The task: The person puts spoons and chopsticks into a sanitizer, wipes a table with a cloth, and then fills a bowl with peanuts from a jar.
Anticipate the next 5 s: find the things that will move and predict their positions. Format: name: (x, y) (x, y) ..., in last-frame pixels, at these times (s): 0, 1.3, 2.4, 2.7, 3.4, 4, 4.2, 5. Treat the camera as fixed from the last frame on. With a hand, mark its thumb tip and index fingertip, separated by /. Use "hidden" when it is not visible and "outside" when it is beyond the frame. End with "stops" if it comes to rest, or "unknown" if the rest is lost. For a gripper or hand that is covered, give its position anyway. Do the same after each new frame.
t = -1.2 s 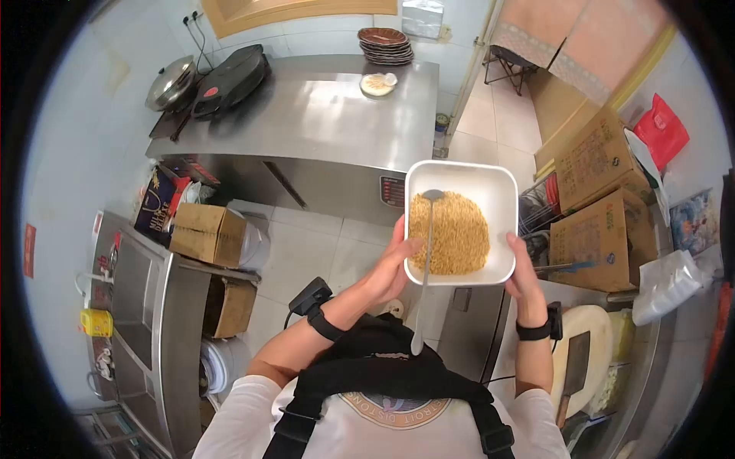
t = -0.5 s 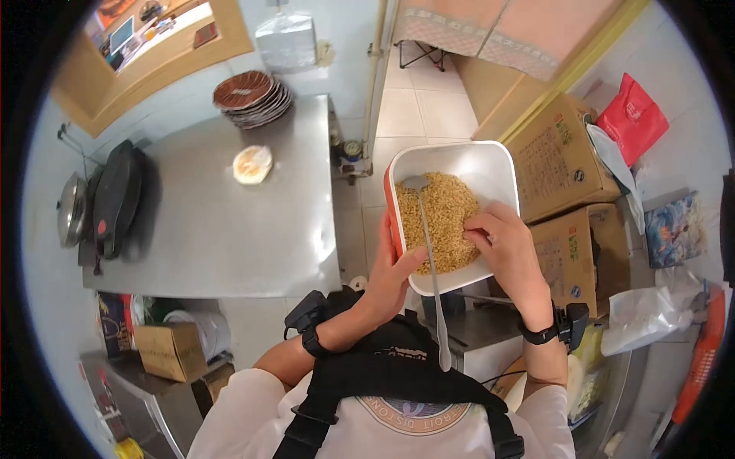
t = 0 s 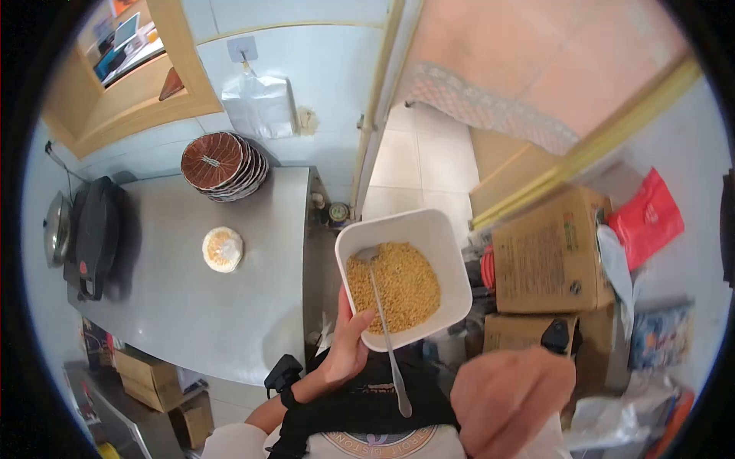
orange and white square bowl with peanuts and spoon: (403, 279) (460, 189) (344, 26) (294, 16) (194, 20) (151, 51) (143, 48) (158, 32)
grey-brown cleaning cloth: hidden hidden (145, 56) (145, 56) (145, 56) (145, 56) (145, 56) (166, 7)
peach door curtain with lace trim: (528, 69) (645, 226) hidden hidden hidden hidden hidden hidden
left hand: (371, 313)/(363, 278) (448, 205)/(435, 195) (335, 23)/(326, 33) (280, 15)/(281, 23) (190, 50)/(187, 56) (153, 51)/(147, 59) (144, 42)/(138, 52) (163, 26)/(159, 35)
right hand: (528, 458)/(491, 452) (621, 200)/(624, 195) (361, 22)/(353, 26) (307, 8)/(304, 17) (206, 13)/(202, 19) (175, 38)/(173, 42) (149, 59)/(144, 57) (172, 9)/(167, 7)

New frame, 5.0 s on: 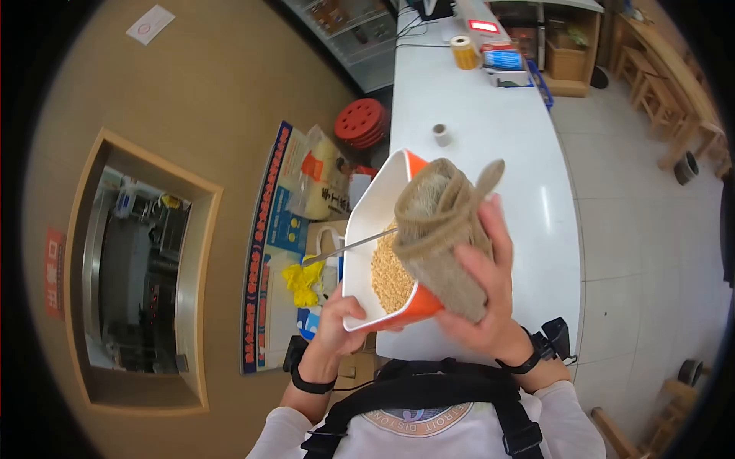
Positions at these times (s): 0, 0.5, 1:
orange and white square bowl with peanuts and spoon: (396, 243) (418, 269) (414, 256)
grey-brown cleaning cloth: (446, 235) (456, 218) (401, 378)
left hand: (358, 314)/(380, 269) (358, 328)/(383, 281) (351, 338)/(372, 284)
right hand: (440, 306)/(455, 246) (497, 254)/(470, 206) (402, 379)/(408, 386)

